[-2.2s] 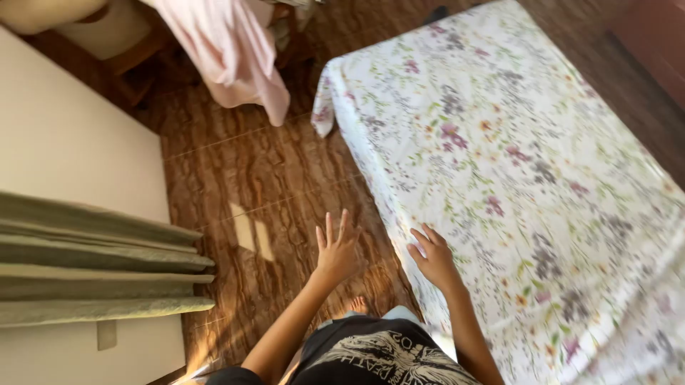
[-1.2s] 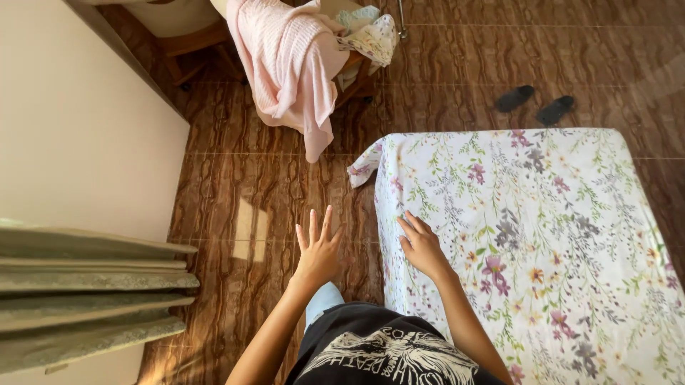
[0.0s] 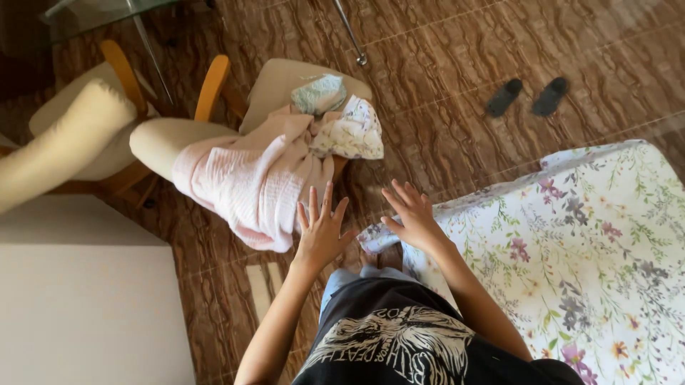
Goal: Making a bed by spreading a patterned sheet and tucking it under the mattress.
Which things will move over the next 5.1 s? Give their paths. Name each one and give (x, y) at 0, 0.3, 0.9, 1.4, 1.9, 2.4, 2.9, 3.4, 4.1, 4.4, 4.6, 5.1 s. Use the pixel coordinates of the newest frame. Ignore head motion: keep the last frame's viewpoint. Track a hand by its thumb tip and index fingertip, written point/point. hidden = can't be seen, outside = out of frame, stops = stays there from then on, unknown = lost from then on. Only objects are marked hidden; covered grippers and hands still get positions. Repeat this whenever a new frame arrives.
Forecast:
left hand: (356, 233)/(344, 198) (354, 195)/(343, 156) (371, 130)/(366, 96) (488, 54)/(487, 26) (607, 7)/outside outside outside outside outside outside outside outside
right hand: (383, 221)/(384, 191) (389, 180)/(397, 148) (409, 135)/(423, 108) (508, 74)/(526, 53) (621, 31)/(649, 17) outside outside outside outside outside outside outside

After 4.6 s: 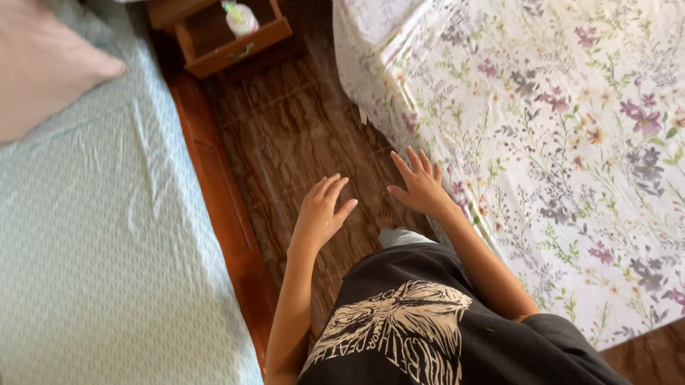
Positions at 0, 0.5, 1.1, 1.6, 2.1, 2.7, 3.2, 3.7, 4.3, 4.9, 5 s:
left hand: (356, 202)/(344, 178) (335, 104)/(337, 81) (324, 108)/(344, 93) (331, 186)/(357, 179) (328, 222)/(358, 218) (319, 224)/(348, 220) (314, 207)/(342, 202) (299, 140)/(327, 135) (282, 73)/(307, 67) (308, 36)/(329, 27) (323, 28)/(343, 18)
right hand: (390, 190)/(395, 153) (383, 118)/(401, 83) (360, 152)/(396, 146) (347, 228)/(381, 239) (333, 263)/(365, 281) (325, 268)/(354, 285) (326, 247)/(356, 262) (311, 184)/(340, 195) (288, 123)/(314, 129) (328, 91)/(352, 94) (342, 84)/(365, 87)

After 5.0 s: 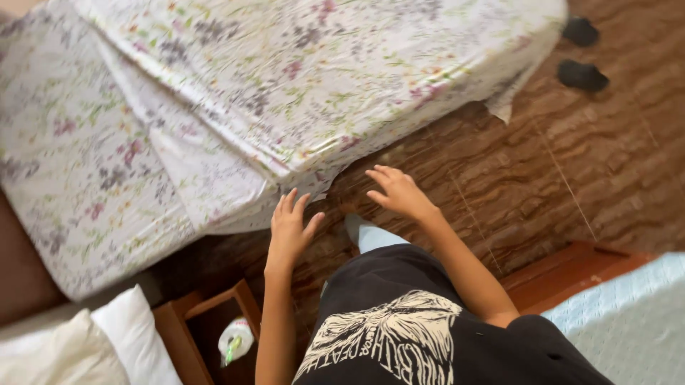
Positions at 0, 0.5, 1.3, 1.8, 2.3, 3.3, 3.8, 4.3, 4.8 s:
white floral flat sheet: (300, 80) (300, 80) (294, 130) (262, 126) (239, 140) (264, 131) (270, 135) (275, 139) (279, 146)
left hand: (320, 215)/(305, 195) (283, 179)/(270, 169) (261, 170)/(259, 168) (214, 181)/(223, 182) (190, 204)/(194, 205) (182, 215)/(188, 217) (191, 215)/(195, 221) (195, 215)/(195, 221) (205, 233)/(206, 240)
right hand: (370, 195)/(369, 170) (316, 158)/(313, 144) (308, 156)/(315, 153) (239, 211)/(245, 207) (202, 241)/(206, 236) (265, 186)/(271, 187) (264, 188)/(271, 191) (270, 195)/(276, 196) (267, 201)/(273, 199)

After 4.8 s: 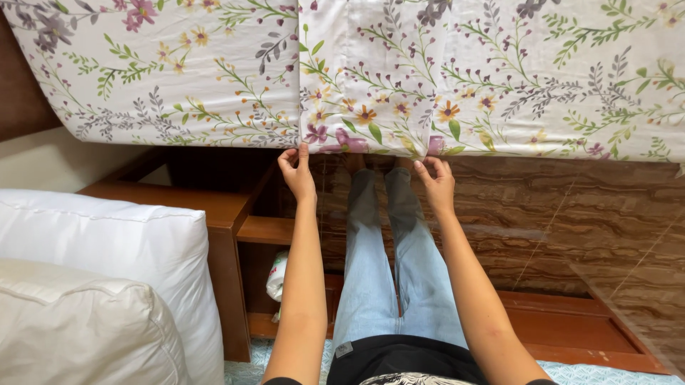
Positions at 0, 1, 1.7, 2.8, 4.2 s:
white floral flat sheet: (476, 75) (466, 82) (477, 67) outside outside
left hand: (303, 146)/(296, 150) (300, 150)/(296, 149) (309, 158)/(302, 157) outside (311, 73)/(301, 84)
right hand: (417, 163)/(423, 160) (418, 161)/(420, 162) (409, 168)/(411, 167) outside (372, 88)/(346, 53)

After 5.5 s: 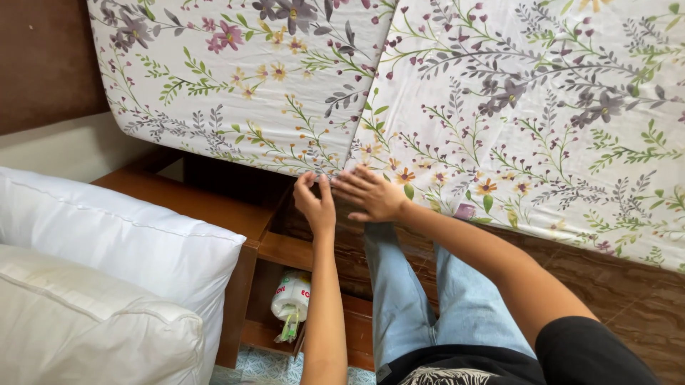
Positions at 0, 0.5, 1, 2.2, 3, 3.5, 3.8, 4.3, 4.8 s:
white floral flat sheet: (524, 112) (545, 123) (555, 124) (583, 120) (550, 153) (528, 159) (523, 158) (509, 157) outside
left hand: (324, 177)/(311, 174) (394, 157)/(387, 133) (388, 189)/(373, 161) (477, 137)/(473, 106) (471, 184)/(478, 157) (389, 180)/(384, 168) (340, 190)/(327, 183) (343, 191)/(334, 189) (321, 186)/(313, 184)
right hand: (348, 217)/(333, 187) (440, 102)/(437, 63) (410, 202)/(403, 165) (467, 186)/(461, 177) (448, 217)/(451, 213) (446, 222)/(446, 218) (447, 222)/(447, 219) (443, 215)/(445, 216) (482, 216)/(485, 214)

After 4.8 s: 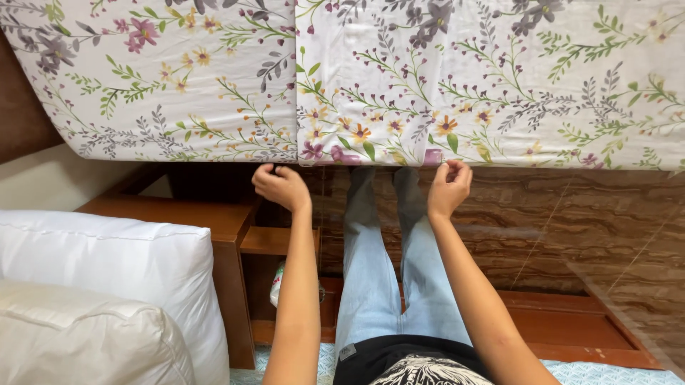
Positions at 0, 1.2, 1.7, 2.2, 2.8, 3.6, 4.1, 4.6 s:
left hand: (280, 171)/(272, 171) (409, 209)/(412, 177) (560, 264)/(602, 233) outside outside outside outside outside
right hand: (446, 164)/(450, 162) (450, 225)/(452, 195) outside outside outside outside outside outside

